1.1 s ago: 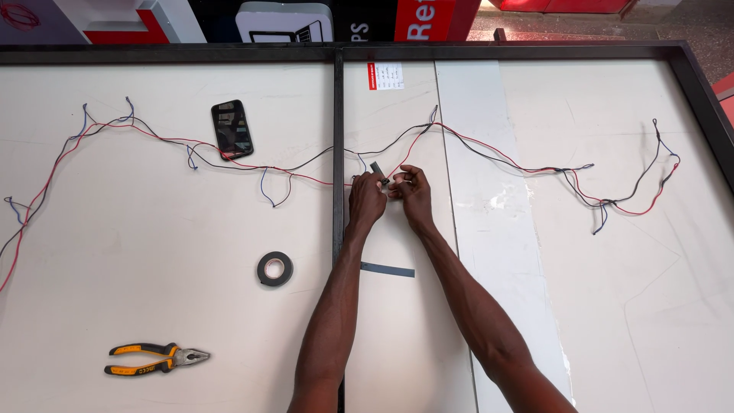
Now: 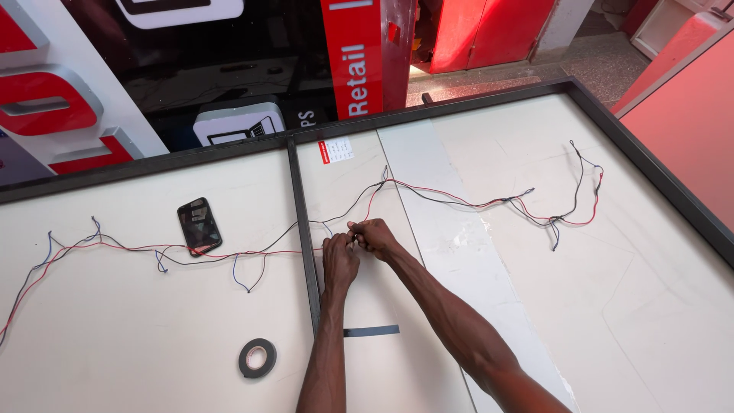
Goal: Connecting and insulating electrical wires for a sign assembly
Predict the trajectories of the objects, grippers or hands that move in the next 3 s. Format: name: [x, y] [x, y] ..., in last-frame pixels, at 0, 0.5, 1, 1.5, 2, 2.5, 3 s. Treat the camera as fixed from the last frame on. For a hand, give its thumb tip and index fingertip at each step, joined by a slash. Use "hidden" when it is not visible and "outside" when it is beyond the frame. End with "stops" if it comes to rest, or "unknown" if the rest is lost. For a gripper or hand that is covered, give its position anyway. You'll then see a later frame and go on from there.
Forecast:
short strip of black electrical tape: [354, 237] [352, 235] [339, 229] [353, 240] [349, 238] [339, 231] [338, 241]
left hand: [348, 247]/[352, 249] [346, 247]/[351, 242] [345, 247]/[348, 237] [351, 237]/[355, 243] [341, 243]/[347, 241] [346, 242]/[347, 249] [344, 240]/[337, 241]
right hand: [349, 227]/[349, 234] [345, 226]/[346, 238] [354, 228]/[358, 229] [347, 239]/[340, 232] [350, 231]/[355, 241] [347, 211]/[339, 227] [350, 242]/[342, 238]

